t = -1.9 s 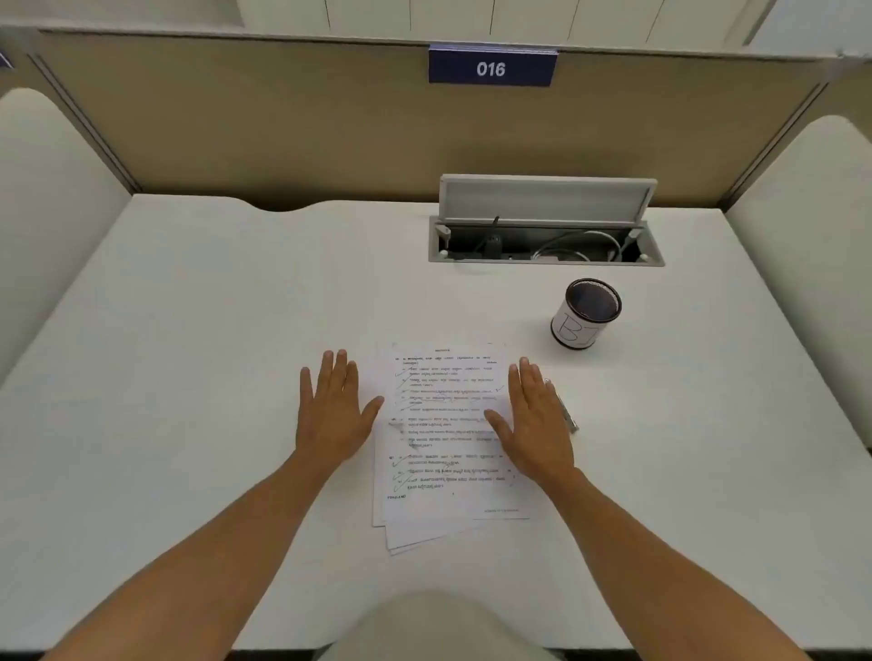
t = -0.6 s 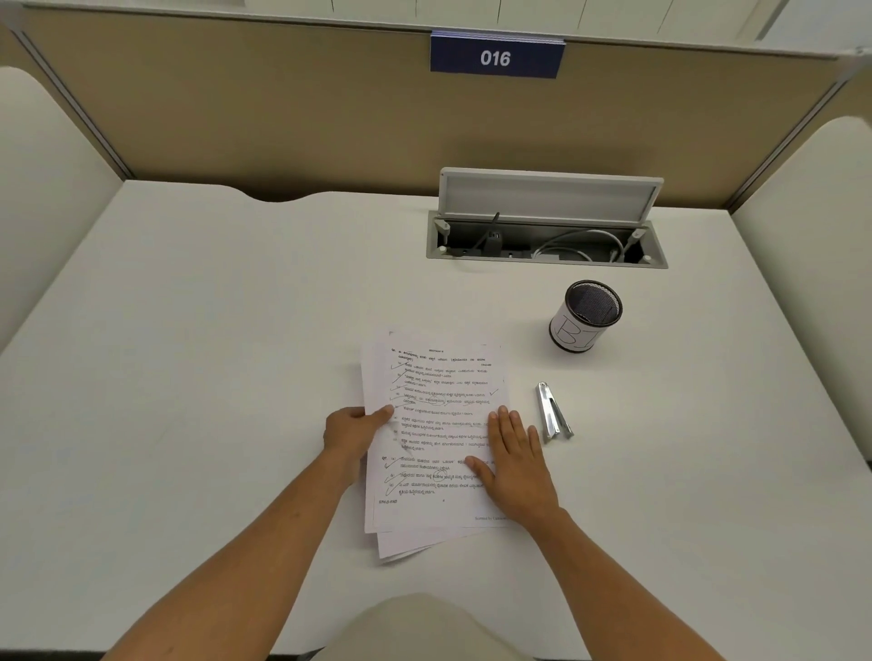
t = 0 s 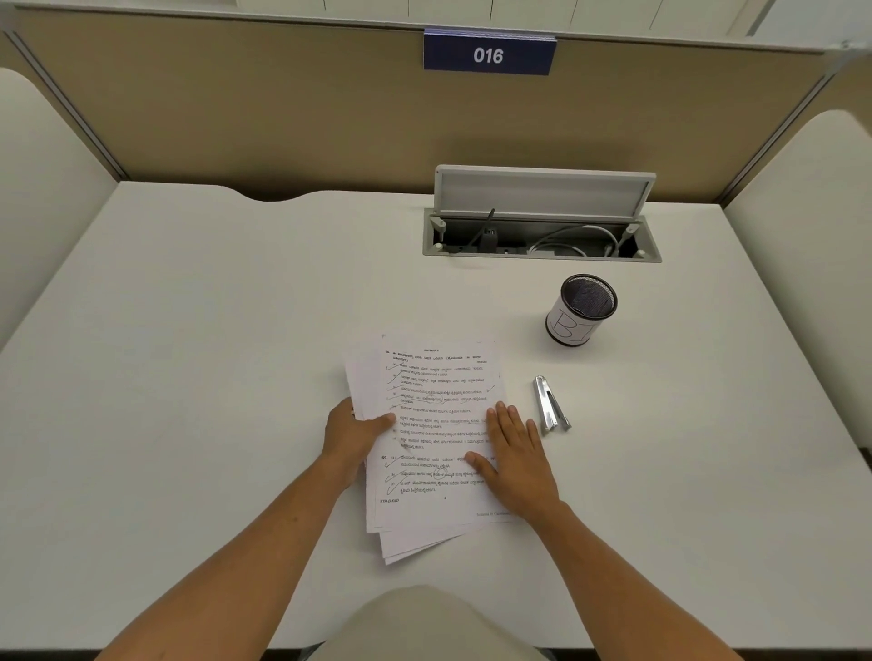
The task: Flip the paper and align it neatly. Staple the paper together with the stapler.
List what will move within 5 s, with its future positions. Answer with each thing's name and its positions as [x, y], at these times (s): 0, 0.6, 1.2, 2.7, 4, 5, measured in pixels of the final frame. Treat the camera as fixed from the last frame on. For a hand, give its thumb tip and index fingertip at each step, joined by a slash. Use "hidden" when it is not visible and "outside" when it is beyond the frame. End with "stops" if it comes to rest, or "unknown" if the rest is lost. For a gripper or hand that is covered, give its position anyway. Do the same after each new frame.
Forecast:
stack of printed white paper: [436, 439] [465, 287] [401, 415] [398, 419] [392, 416] [389, 417]
small silver stapler: [549, 405] [549, 405] [549, 405] [523, 433] [487, 446] [496, 451]
left hand: [392, 417]/[376, 403] [374, 320]/[388, 300] [373, 477]/[402, 449] [467, 459]/[462, 425] [477, 467]/[469, 418] [477, 468]/[469, 417]
right hand: [470, 450]/[494, 405] [526, 373]/[507, 377] [491, 432]/[501, 408] [527, 421]/[516, 422] [489, 451]/[485, 442] [492, 456]/[494, 448]

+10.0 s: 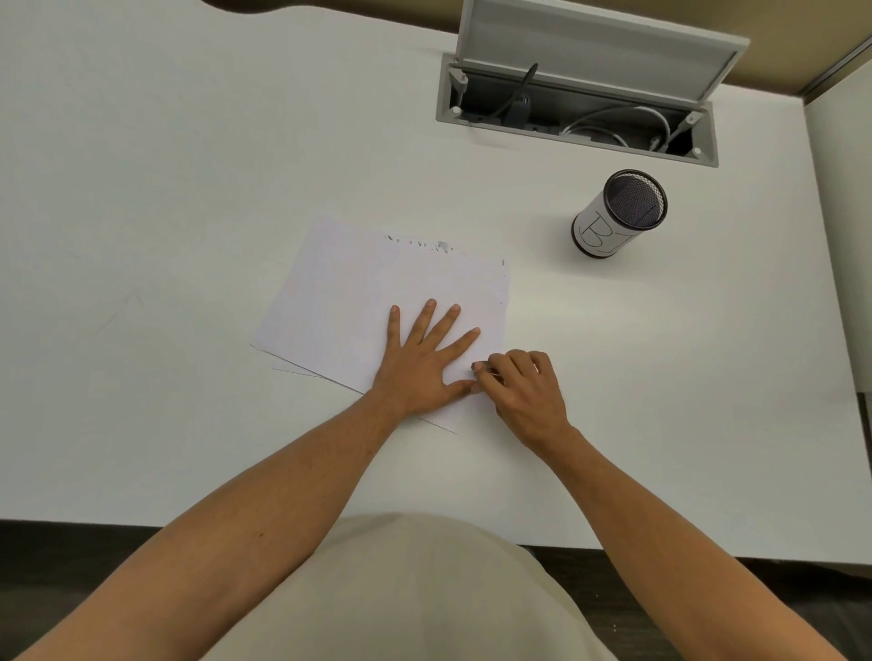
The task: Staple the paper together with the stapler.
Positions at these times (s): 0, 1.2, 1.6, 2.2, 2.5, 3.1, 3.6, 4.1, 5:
small silver stapler: [493, 372] [489, 368] [490, 367] [494, 357] [497, 352] [512, 359] [545, 351] [538, 360] [583, 399]
right hand: [499, 364]/[489, 364] [508, 371]/[487, 361] [508, 369]/[494, 358] [490, 360]/[482, 349] [481, 352]/[481, 349] [487, 339]/[488, 343] [530, 342]/[532, 336] [540, 374]/[528, 348] [491, 385]/[497, 341]

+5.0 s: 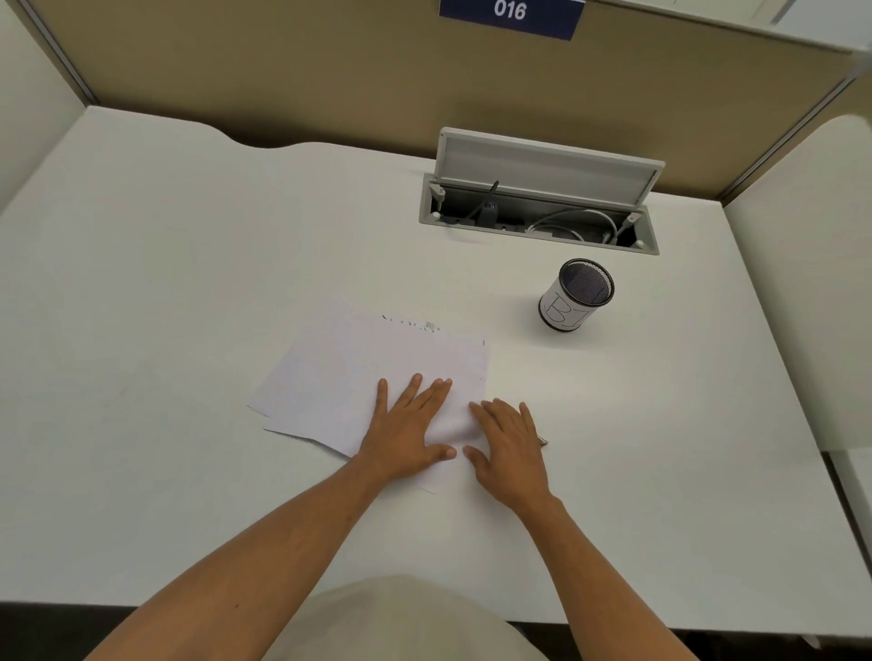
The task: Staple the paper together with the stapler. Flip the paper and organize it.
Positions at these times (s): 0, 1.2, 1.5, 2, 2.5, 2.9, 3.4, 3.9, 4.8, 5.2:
stack of printed white paper: [377, 390] [458, 306] [424, 363] [412, 392] [434, 420] [454, 448] [454, 448] [460, 447] [461, 438] [461, 439]
small silver stapler: [541, 442] [541, 442] [521, 430] [531, 417] [462, 375] [430, 379] [428, 380] [424, 377] [422, 372] [427, 365]
left hand: [457, 445]/[444, 378] [402, 285]/[401, 278] [374, 316]/[367, 311] [354, 352]/[349, 348] [389, 387]/[386, 380] [401, 399]/[400, 394] [389, 355]/[372, 356] [388, 367]/[364, 368] [389, 373]/[373, 368] [388, 374]/[379, 372]
right hand: [472, 450]/[476, 407] [549, 263]/[582, 229] [498, 424]/[520, 399] [532, 431]/[537, 400] [470, 364]/[463, 358] [420, 383]/[426, 378] [421, 383]/[426, 377] [417, 382]/[422, 376] [415, 374]/[418, 366] [420, 365]/[420, 370]

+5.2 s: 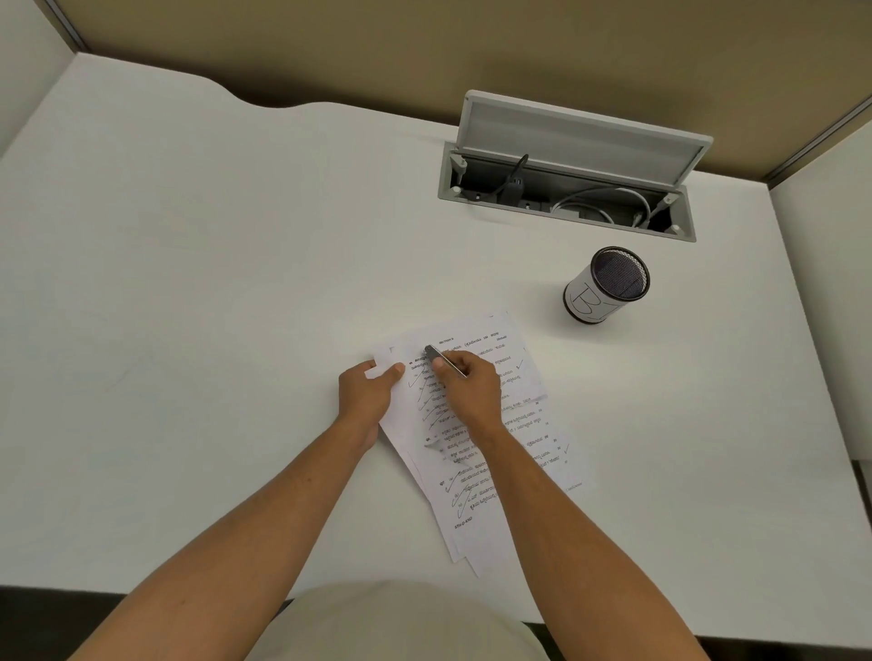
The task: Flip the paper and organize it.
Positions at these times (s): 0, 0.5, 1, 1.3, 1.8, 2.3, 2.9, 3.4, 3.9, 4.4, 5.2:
small silver stapler: [446, 361] [447, 360] [462, 367] [505, 365] [549, 363] [555, 375] stops
left hand: [402, 365]/[392, 361] [402, 363]/[389, 360] [401, 363]/[387, 361] [401, 364]/[378, 359] [402, 366]/[386, 363] [404, 365]/[384, 359] [407, 366]/[387, 360] [406, 364]/[383, 359] [404, 362]/[381, 356] [405, 363]/[382, 357] [388, 360]/[375, 353]
right hand: [436, 358]/[436, 363] [444, 357]/[441, 360] [455, 363]/[456, 362] [498, 355]/[497, 360] [548, 359]/[543, 362] [479, 353]/[476, 347] [447, 357]/[433, 359] [456, 354]/[443, 347] [580, 282]/[573, 279] [647, 281]/[637, 267] [550, 387]/[557, 364]

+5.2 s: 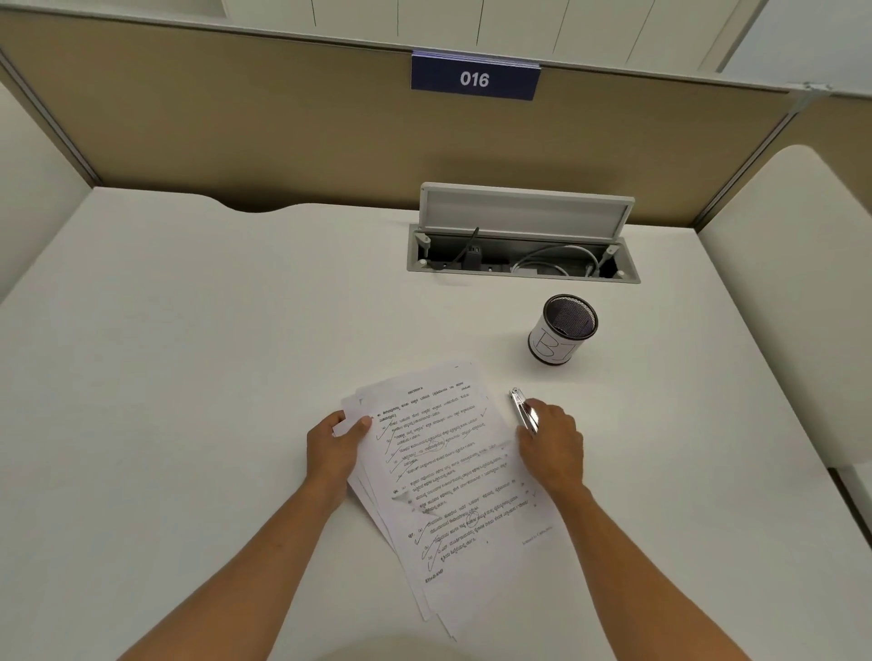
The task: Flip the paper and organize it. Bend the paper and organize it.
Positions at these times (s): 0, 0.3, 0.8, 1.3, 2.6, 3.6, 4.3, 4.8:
stack of printed white paper: [450, 484] [436, 461] [400, 351] [417, 368] [443, 340] [435, 379] [430, 392] [432, 389]
left hand: [369, 417]/[358, 413] [358, 398]/[354, 392] [351, 325]/[352, 306] [342, 311]/[346, 284] [351, 348]/[344, 328] [360, 400]/[339, 367] [349, 385]/[289, 325] [337, 378]/[330, 338]
right hand: [525, 428]/[529, 405] [514, 420]/[532, 401] [490, 416]/[486, 433] [487, 402]/[446, 402] [534, 358]/[543, 337] [498, 407]/[507, 381] stops

